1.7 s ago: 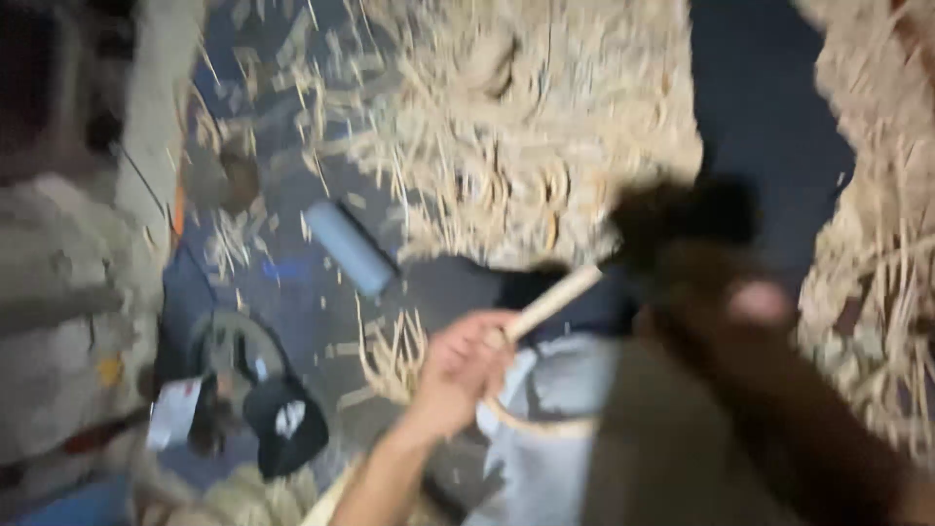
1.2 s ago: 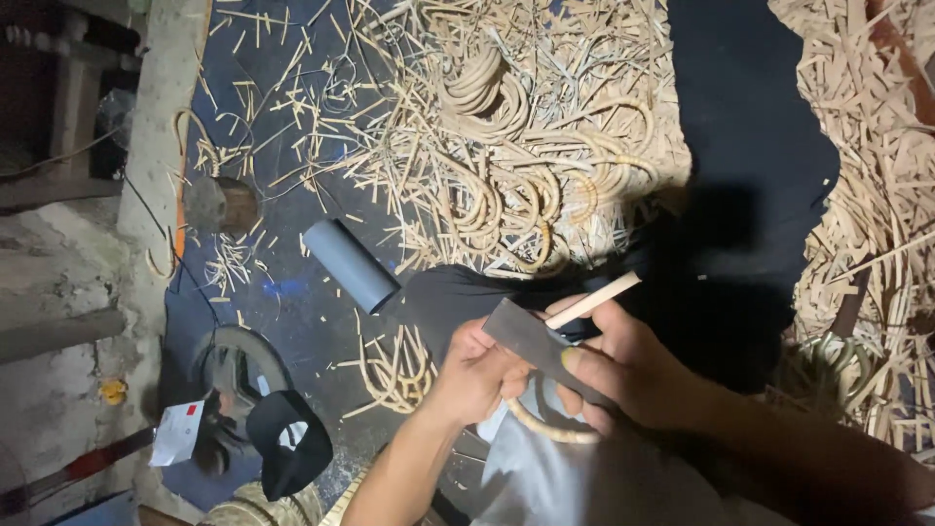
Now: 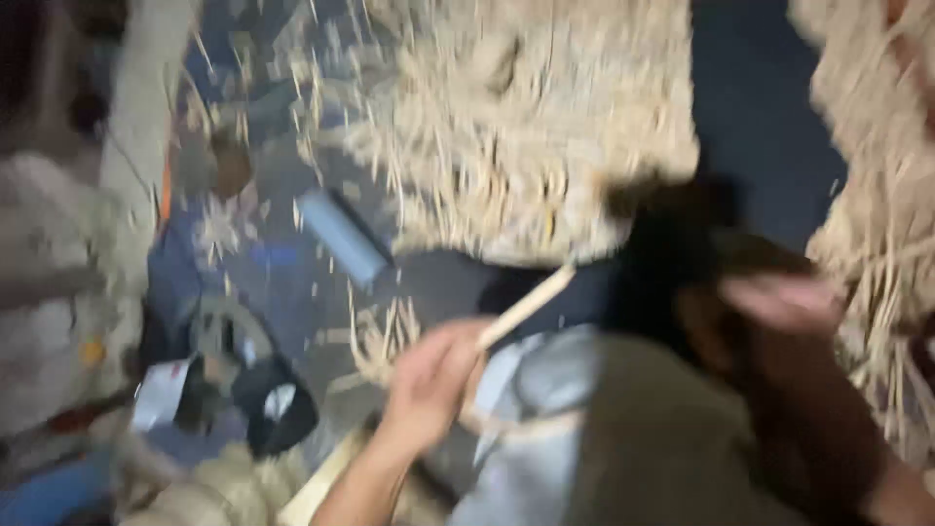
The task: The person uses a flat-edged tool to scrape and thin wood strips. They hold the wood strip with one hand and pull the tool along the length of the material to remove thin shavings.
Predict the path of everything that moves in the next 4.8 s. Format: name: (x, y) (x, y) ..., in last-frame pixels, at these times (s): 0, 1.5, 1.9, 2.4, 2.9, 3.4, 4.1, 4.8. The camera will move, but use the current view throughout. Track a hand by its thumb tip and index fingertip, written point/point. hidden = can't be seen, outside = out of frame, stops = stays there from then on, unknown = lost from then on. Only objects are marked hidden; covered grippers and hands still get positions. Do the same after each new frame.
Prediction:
flat dark metal knife: (723, 307) (590, 349) (569, 363) (580, 352) (640, 295) (591, 345) (583, 348) (617, 316)
U-shaped pale wood strip: (465, 406) (494, 420) (504, 416) (497, 424) (476, 418) (491, 426) (482, 429) (474, 422)
left hand: (467, 351)/(487, 338) (504, 368)/(525, 355) (513, 352)/(525, 369) (507, 368)/(528, 352) (470, 368)/(490, 352) (500, 376)/(519, 357) (488, 379)/(506, 363) (473, 369)/(494, 351)
right hand: (705, 298)/(698, 275) (594, 341)/(579, 338) (581, 359)/(556, 338) (588, 344)/(571, 347) (645, 295)/(634, 265) (598, 329)/(578, 332) (593, 336)/(579, 321) (627, 305)/(604, 288)

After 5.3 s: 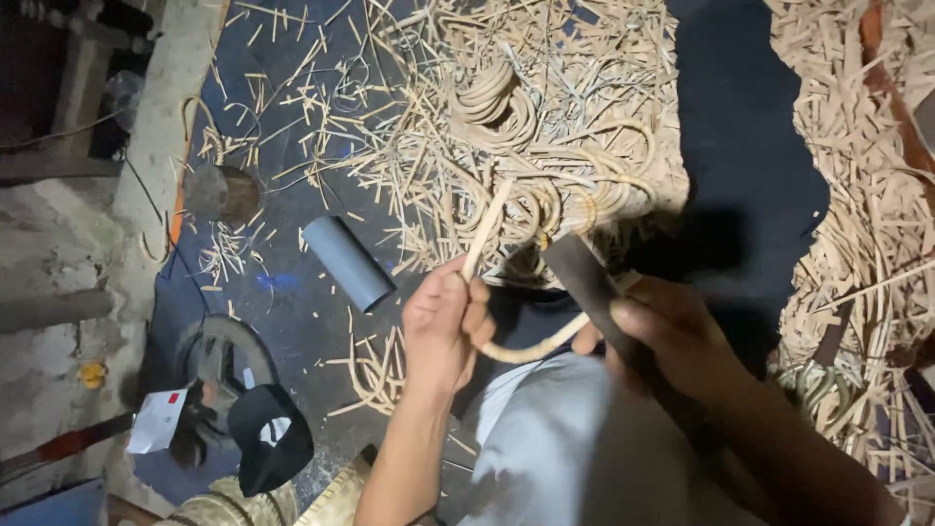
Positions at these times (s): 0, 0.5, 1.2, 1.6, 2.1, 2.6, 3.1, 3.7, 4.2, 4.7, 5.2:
flat dark metal knife: (614, 321) (627, 307) (585, 360) (584, 358) (582, 356) (801, 272) (578, 354) (592, 340) (603, 328) (589, 342) (599, 336)
U-shaped pale wood strip: (486, 348) (494, 328) (476, 353) (390, 401) (468, 358) (381, 404) (456, 356) (425, 389) (448, 367) (453, 365) (460, 361)
left hand: (453, 275)/(473, 255) (553, 339)/(556, 306) (539, 354)/(540, 330) (455, 378)/(450, 364) (532, 360)/(531, 329) (446, 391)/(441, 378) (522, 358)/(520, 334) (493, 392)/(489, 367) (508, 363)/(507, 339) (515, 362)/(514, 335) (526, 363)/(524, 336)
right hand: (622, 309)/(599, 340) (633, 291)/(605, 330) (588, 340)/(563, 337) (678, 302)/(656, 285) (585, 346)/(560, 343) (671, 288)/(659, 275) (580, 338)/(559, 336) (646, 310)/(629, 312) (615, 321)/(594, 285) (596, 328)/(578, 316) (606, 319)/(595, 325)

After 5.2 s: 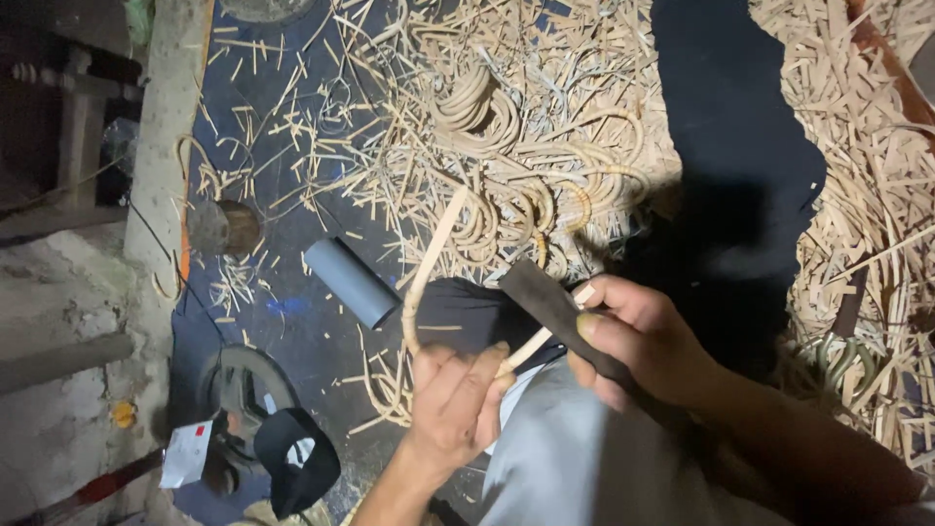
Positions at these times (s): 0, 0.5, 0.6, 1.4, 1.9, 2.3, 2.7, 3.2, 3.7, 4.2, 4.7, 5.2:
flat dark metal knife: (580, 338) (611, 297) (591, 315) (580, 329) (570, 338) (573, 340) (608, 293) (604, 285) (688, 247) (706, 247) (593, 284) (583, 321)
U-shaped pale wood strip: (441, 377) (427, 380) (435, 381) (431, 384) (432, 383) (434, 393) (413, 396) (404, 406) (394, 397) hidden hidden hidden
U-shaped wood strip with yellow knots: (542, 248) (542, 248) (542, 248) (542, 248) (542, 248) (542, 248) (542, 248) (542, 248) (542, 248) (520, 243) (476, 360) (466, 406)
left hand: (509, 372)/(502, 346) (490, 372)/(485, 345) (499, 372)/(493, 347) (496, 377)/(489, 350) (495, 374)/(488, 350) (497, 385)/(490, 360) (470, 389)/(467, 366) (471, 398)/(459, 374) (397, 342)/(369, 339) (541, 256)/(522, 239) (498, 334)/(506, 316) (504, 332)/(530, 324)
right hand: (585, 320)/(576, 326) (616, 291)/(599, 268) (601, 305)/(583, 282) (586, 317)/(572, 313) (582, 324)/(563, 308) (581, 324)/(570, 333) (624, 287)/(604, 280) (596, 297)/(582, 290) (690, 241)/(687, 224) (716, 243)/(704, 235) (601, 271)/(595, 298) (588, 311)/(579, 341)

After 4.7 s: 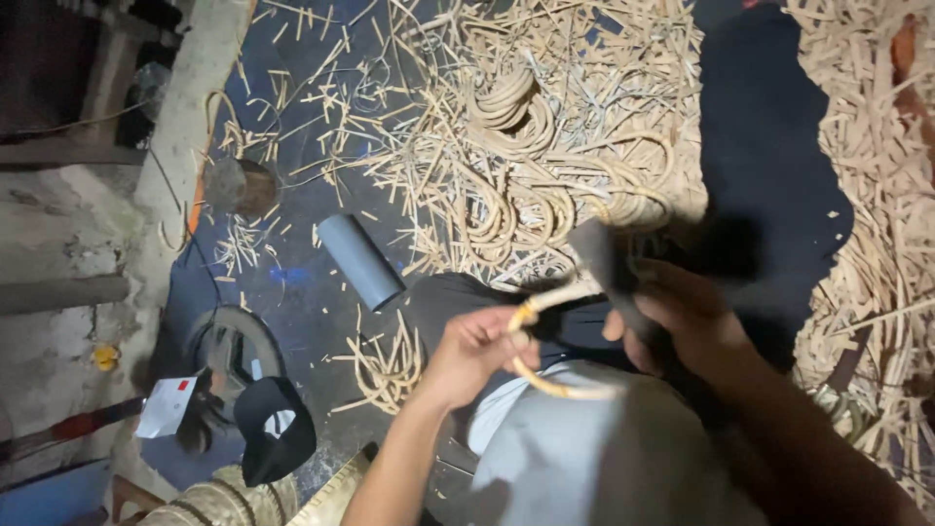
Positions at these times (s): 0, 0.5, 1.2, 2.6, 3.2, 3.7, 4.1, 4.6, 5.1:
flat dark metal knife: (628, 304) (616, 338) (575, 375) (585, 372) (737, 319) (595, 365) (659, 319) (659, 310) (596, 354)
U-shaped wood strip with yellow knots: (516, 358) (512, 397) (522, 407) (516, 415) (459, 428) (504, 417) (485, 416) (478, 428) (491, 426)
left hand: (521, 337)/(531, 320) (532, 335)/(557, 332) (524, 344)/(535, 354) (517, 357)/(540, 364) (467, 379)/(489, 372) (505, 362)/(530, 357) (477, 364)/(500, 361) (477, 380)/(499, 376) (485, 372)/(508, 368)
right hand: (640, 292)/(627, 318) (623, 329)/(608, 357) (587, 364)/(561, 341) (596, 366)/(573, 368) (696, 335)/(681, 331) (607, 356)/(591, 358) (674, 321)/(660, 308) (667, 327)/(664, 317) (610, 346)/(594, 348)

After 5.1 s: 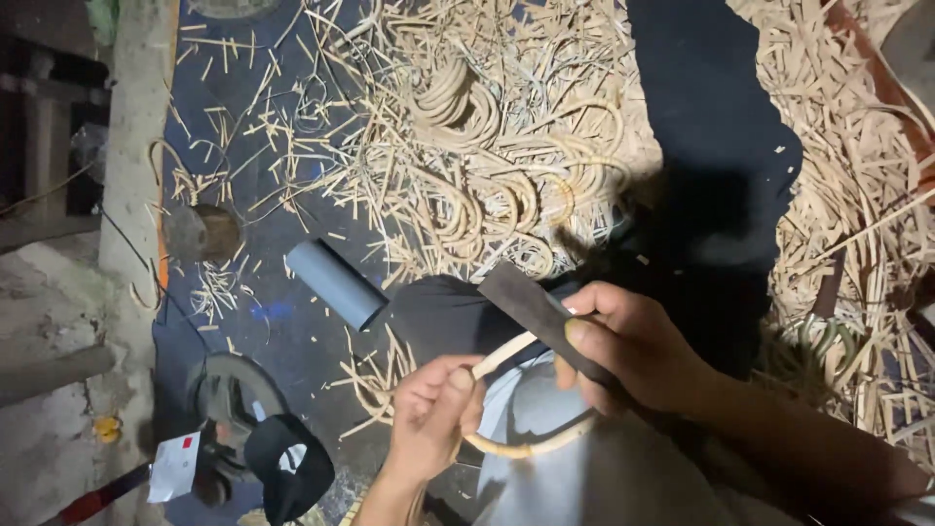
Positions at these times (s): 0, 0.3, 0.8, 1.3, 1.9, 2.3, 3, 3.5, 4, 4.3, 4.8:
flat dark metal knife: (565, 336) (651, 268) (599, 297) (607, 294) (555, 350) (576, 322) (544, 362) (568, 337) (547, 361) (567, 345) (586, 317)
U-shaped wood strip with yellow knots: (467, 432) (437, 441) (470, 355) (472, 330) (462, 341) (443, 376) (446, 358) (434, 381) (449, 361) (440, 374) (424, 384)
left hand: (462, 375)/(485, 366) (431, 381)/(454, 367) (443, 297)/(462, 275) (533, 339)/(529, 314) (517, 340)/(522, 320) (507, 379)/(502, 351) (504, 360)/(502, 339) (500, 382)/(492, 357) (506, 362)/(506, 350) (503, 372)/(499, 347) (484, 378)/(480, 355)
right hand: (576, 326)/(563, 329) (657, 264)/(644, 277) (607, 294)/(594, 331) (613, 287)/(591, 312) (561, 338)/(539, 332) (589, 318)/(570, 323) (549, 355)/(525, 344) (580, 333)/(565, 339) (558, 365)/(535, 351) (574, 332)/(557, 333) (598, 315)/(574, 287)

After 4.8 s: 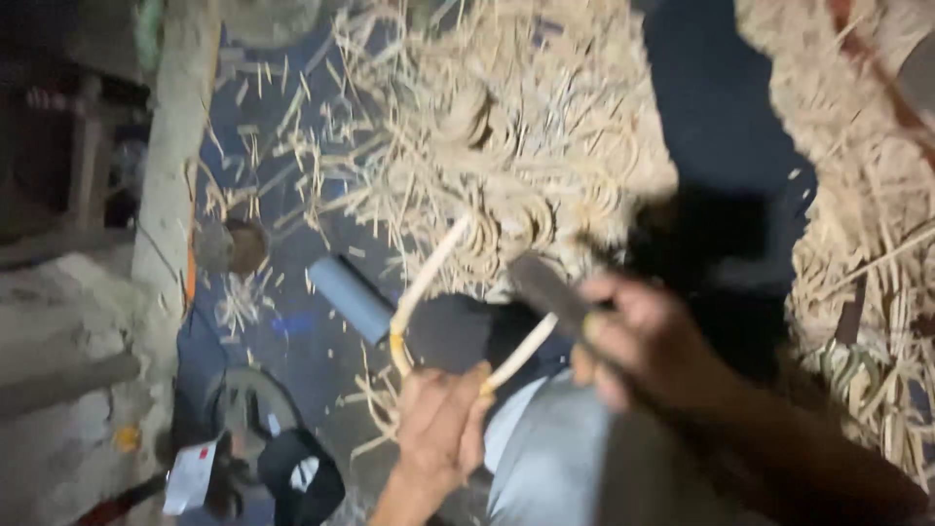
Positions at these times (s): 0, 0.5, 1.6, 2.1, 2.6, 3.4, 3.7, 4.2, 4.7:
flat dark metal knife: (584, 326) (568, 343) (704, 247) (689, 275) (620, 275) (568, 350) (562, 347) (592, 310) (549, 371)
U-shaped wood strip with yellow knots: (427, 389) (434, 393) (379, 387) hidden hidden hidden hidden hidden hidden
U-shaped pale wood strip: hidden hidden hidden (521, 230) (468, 301) (514, 395) (503, 397) (490, 404) (497, 407)
left hand: (484, 385)/(480, 361) (487, 397)/(479, 375) (375, 351)/(363, 346) (533, 239)/(514, 220) (466, 295)/(473, 284) (525, 343)/(541, 349) (510, 345)/(528, 347) (496, 341)/(514, 327) (504, 356)/(512, 367)
right hand: (595, 323)/(573, 297) (585, 325)/(580, 334) (700, 250)/(696, 229) (695, 263)/(682, 249) (628, 264)/(616, 269) (579, 345)/(553, 314) (574, 340)/(547, 321) (624, 304)/(624, 305) (555, 366)/(535, 334)

